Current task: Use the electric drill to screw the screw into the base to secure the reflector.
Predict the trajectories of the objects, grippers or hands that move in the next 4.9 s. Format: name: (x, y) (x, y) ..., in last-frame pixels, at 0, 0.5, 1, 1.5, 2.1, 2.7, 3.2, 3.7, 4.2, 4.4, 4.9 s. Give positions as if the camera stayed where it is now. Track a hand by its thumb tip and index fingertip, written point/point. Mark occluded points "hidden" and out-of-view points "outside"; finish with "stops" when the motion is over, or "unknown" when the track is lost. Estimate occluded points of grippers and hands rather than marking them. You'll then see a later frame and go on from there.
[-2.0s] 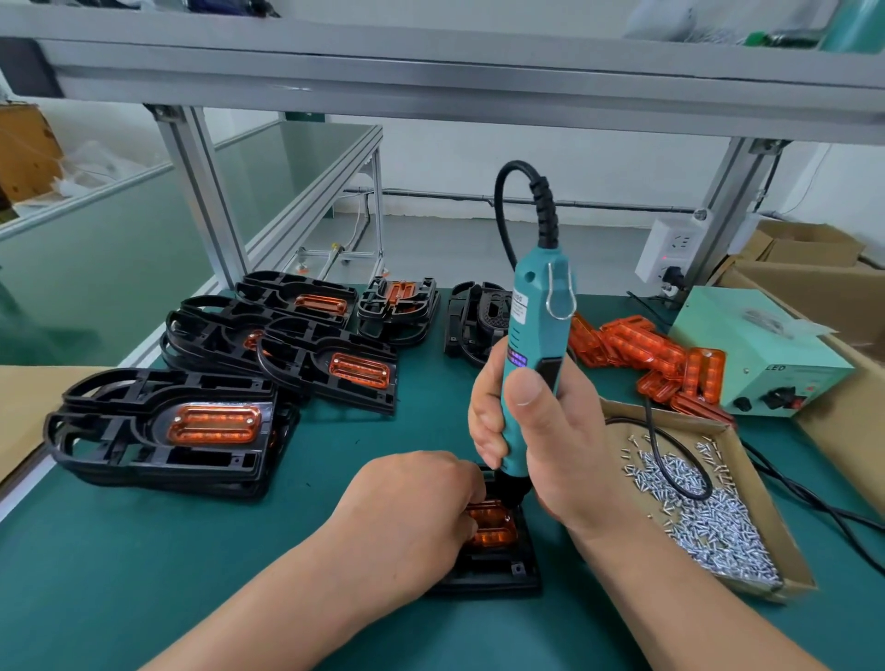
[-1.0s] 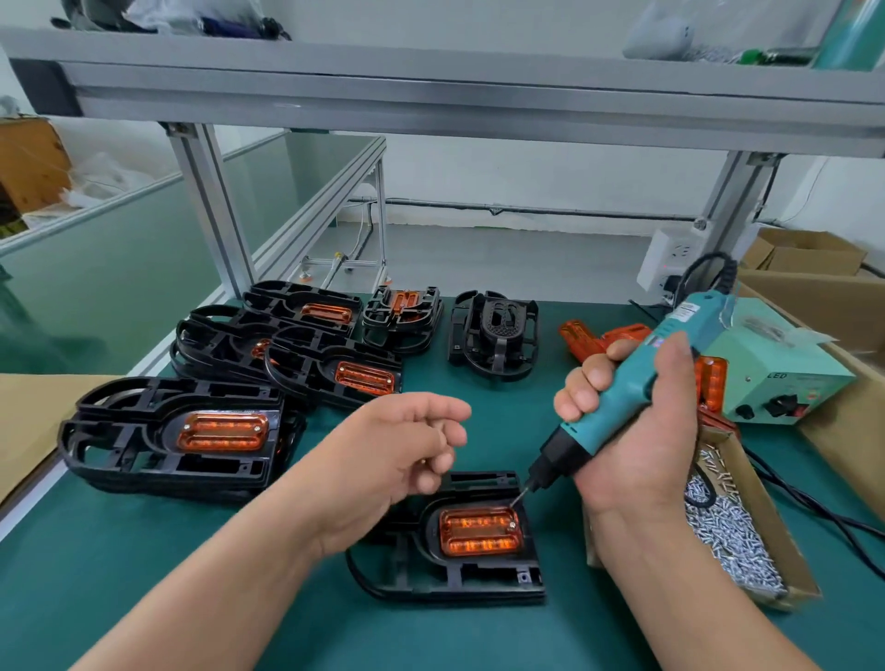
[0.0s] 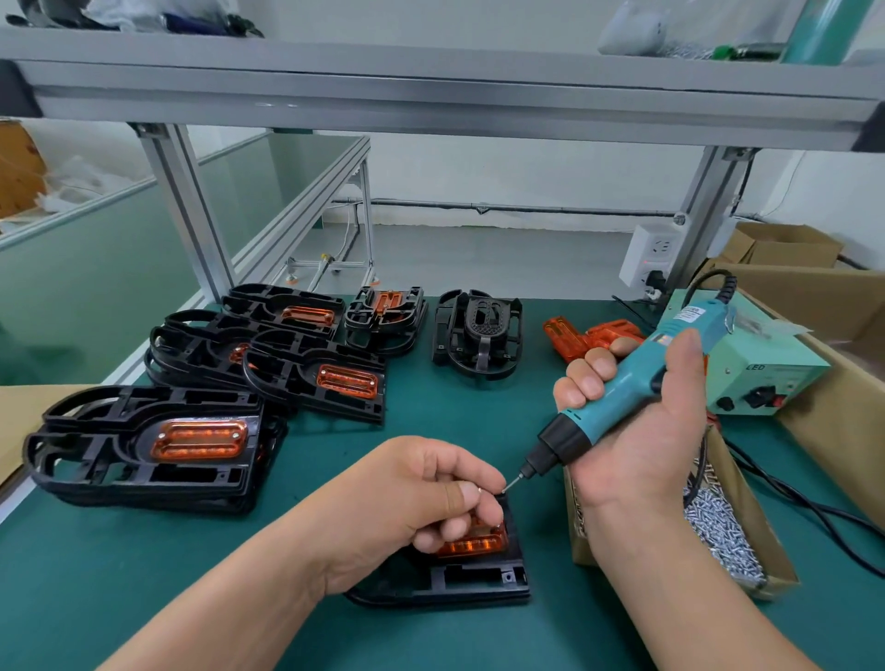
teal electric screwdriver: (625, 387) (629, 387) (625, 387) (617, 389) (626, 387) (614, 397) (591, 397) (539, 384) (503, 374) (449, 377) (422, 390)
small silver screw: hidden (503, 493) (500, 499) (494, 490) (498, 498) (492, 492) (467, 512) (430, 525) hidden hidden hidden
left hand: (465, 493)/(492, 492) (484, 500)/(504, 498) (490, 513)/(502, 499) (491, 504)/(502, 472) (480, 501)/(497, 474) (478, 497)/(491, 475) (405, 450)/(441, 463) (429, 488)/(418, 465) (429, 488)/(413, 477) (423, 495)/(403, 488) (411, 484)/(395, 487)
right hand: (676, 333)/(616, 353) (677, 335)/(617, 354) (673, 333)/(615, 354) (659, 330)/(606, 359) (675, 336)/(615, 352) (664, 339)/(608, 365) (629, 345)/(573, 368) (548, 341)/(509, 366) (486, 347)/(464, 366) (413, 372)/(413, 393) (381, 396)/(391, 414)

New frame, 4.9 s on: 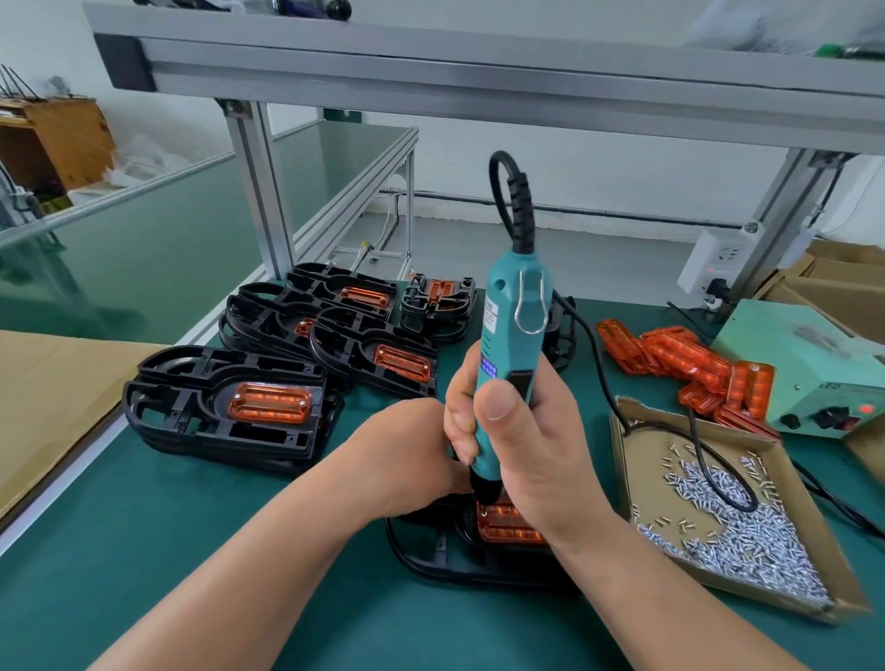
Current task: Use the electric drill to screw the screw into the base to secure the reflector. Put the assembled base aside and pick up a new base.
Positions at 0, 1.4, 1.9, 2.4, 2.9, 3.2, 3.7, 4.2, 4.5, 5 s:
teal electric screwdriver: (506, 371) (655, 391) (657, 393) (660, 396) (665, 395) (664, 395) (645, 401) stops
black plastic base with orange reflector: (481, 528) (465, 500) (382, 396) (238, 340) (247, 355) (248, 350) (240, 354) stops
black plastic base: (560, 325) (560, 325) (560, 325) (560, 325) (560, 325) (560, 325) (560, 325) (560, 325) (550, 309) (554, 310)
left hand: (468, 466)/(452, 467) (445, 452)/(409, 446) (365, 358)/(356, 360) (192, 327)/(164, 351) (210, 301)/(186, 347) (234, 277)/(222, 304) (509, 389)/(503, 390) (521, 361)/(510, 351) (508, 366)/(517, 357) (484, 395)/(502, 384)
right hand: (475, 371)/(466, 393) (698, 340)/(648, 357) unknown

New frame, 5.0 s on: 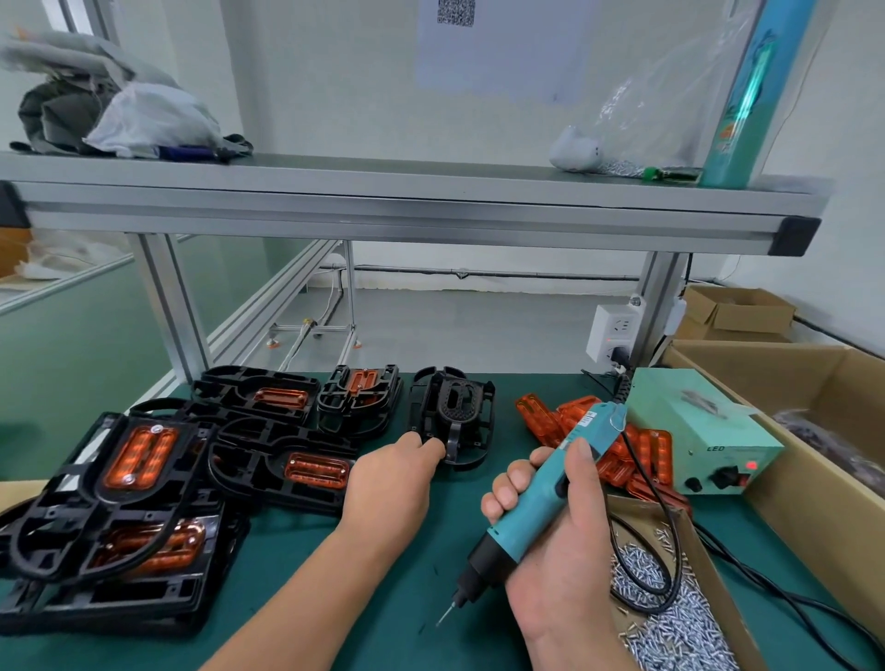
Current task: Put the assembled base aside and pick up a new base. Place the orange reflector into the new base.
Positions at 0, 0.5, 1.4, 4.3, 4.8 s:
teal electric screwdriver: (542, 498) (544, 499) (614, 476) hidden hidden
black plastic base: (454, 408) (464, 411) (431, 485) (432, 623) (432, 623)
left hand: (407, 493)/(422, 480) (398, 506)/(417, 486) (385, 540)/(374, 531) (515, 395)/(512, 405) (518, 395)/(512, 409)
right hand: (571, 440)/(531, 459) (574, 439)/(535, 460) (650, 425)/(610, 447) unknown

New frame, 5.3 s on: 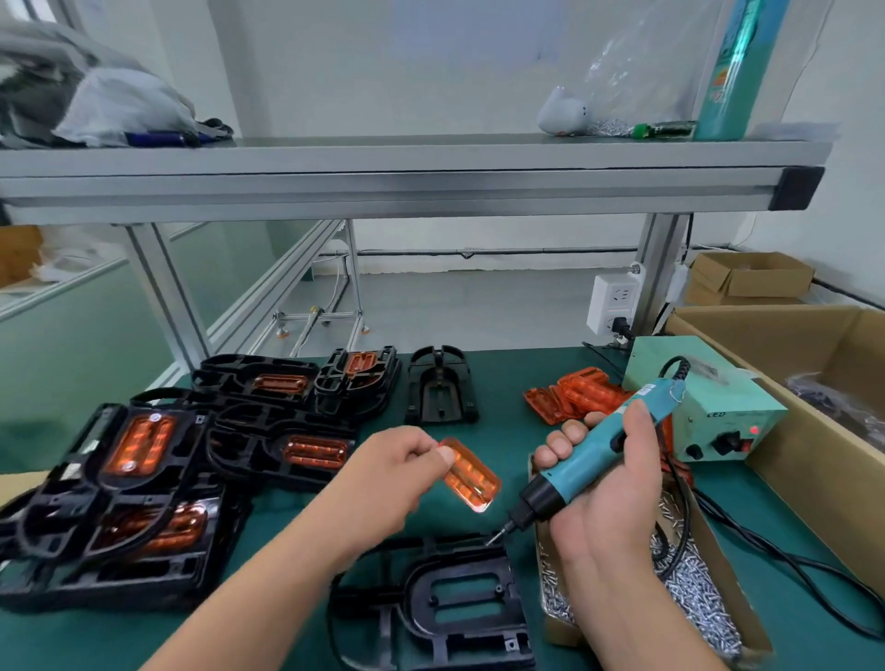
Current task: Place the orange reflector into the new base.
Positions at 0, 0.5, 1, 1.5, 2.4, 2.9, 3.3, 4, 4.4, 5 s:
teal electric screwdriver: (597, 454) (584, 449) (589, 448) (590, 431) (581, 426) (520, 457) (548, 447) stops
black plastic base: (436, 606) (433, 587) (423, 596) (423, 596) (427, 602) (400, 611) stops
orange reflector: (469, 475) (407, 534) (403, 526) (411, 520) (427, 551) (413, 554) (421, 577) stops
left hand: (447, 449)/(440, 471) (392, 511)/(395, 514) (371, 515)/(411, 466) (394, 513)/(406, 494) (411, 537)/(421, 532) (398, 541)/(403, 534) (417, 560)/(409, 556) (419, 562)/(396, 550) (424, 561)/(407, 551) (413, 563)/(415, 545)
right hand: (628, 401)/(593, 421) (607, 395)/(572, 421) (608, 398)/(578, 424) (584, 386)/(579, 411) (557, 386)/(560, 411) (497, 420)/(498, 440) (531, 405)/(529, 427) stops

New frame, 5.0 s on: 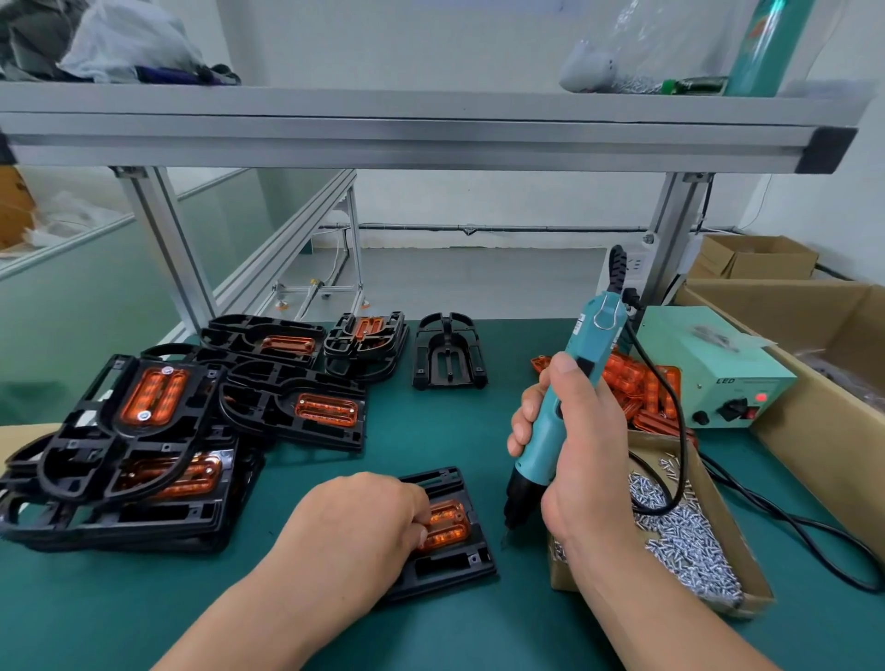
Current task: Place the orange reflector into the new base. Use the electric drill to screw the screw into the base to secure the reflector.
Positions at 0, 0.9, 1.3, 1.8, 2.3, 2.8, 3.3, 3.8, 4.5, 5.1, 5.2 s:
teal electric screwdriver: (564, 401) (565, 402) (566, 402) (565, 403) (569, 403) (572, 403) (586, 409) (582, 410) stops
black plastic base: (418, 546) (414, 560) (407, 557) (407, 557) (407, 557) (407, 557) (401, 556) (398, 588) (406, 592) stops
orange reflector: (437, 526) (437, 540) (435, 541) (435, 542) (430, 541) (430, 541) (429, 543) (433, 569) (437, 573) (442, 577) (444, 580)
left hand: (429, 511)/(429, 496) (432, 520)/(430, 510) (429, 527)/(428, 503) (429, 528)/(421, 503) (412, 478)/(411, 437) (411, 521)/(399, 455) (410, 528)/(392, 471) (427, 522)/(395, 490) (451, 545)/(418, 514) (458, 538)/(434, 497) (446, 498)/(434, 471)
right hand: (555, 360)/(544, 380) (556, 360)/(545, 379) (560, 359)/(547, 381) (558, 360)/(544, 381) (563, 358)/(549, 380) (577, 356)/(559, 380) (600, 352)/(576, 382) (597, 353)/(571, 383) (592, 355)/(568, 385) stops

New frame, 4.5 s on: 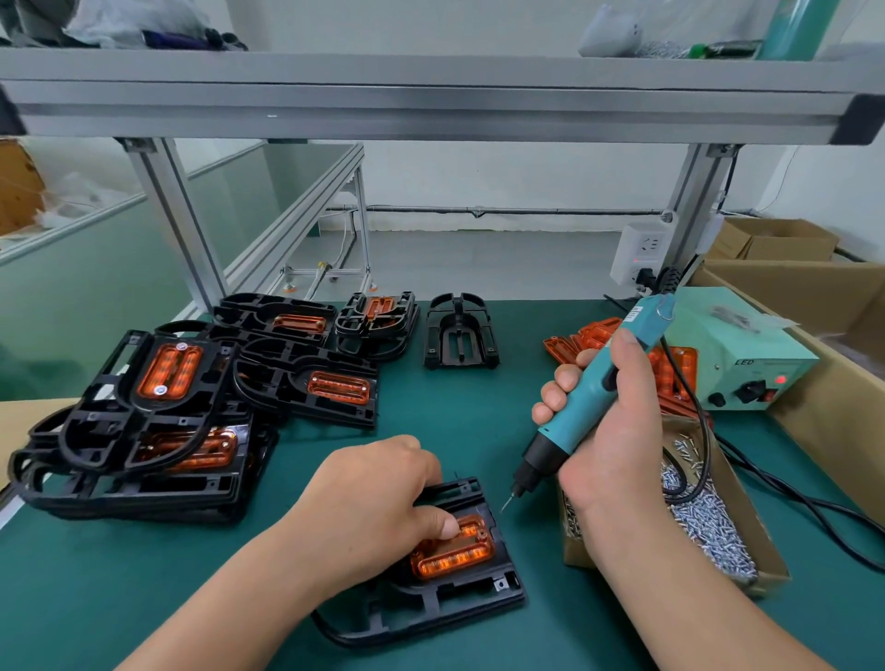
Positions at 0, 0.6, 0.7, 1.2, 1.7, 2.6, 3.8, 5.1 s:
teal electric screwdriver: (595, 392) (593, 390) (594, 391) (599, 394) (599, 395) (607, 392) (612, 389) (601, 391)
left hand: (464, 520)/(431, 491) (471, 514)/(447, 474) (460, 474)/(447, 448) (460, 475)/(480, 476) (453, 478)/(477, 472) (465, 487)/(485, 481) (474, 497)/(484, 494) (481, 502)/(491, 491)
right hand: (611, 333)/(584, 363) (607, 334)/(582, 363) (609, 334)/(583, 362) (627, 335)/(594, 363) (631, 336)/(593, 362) (649, 337)/(599, 360) (656, 337)/(605, 357) (643, 337)/(591, 360)

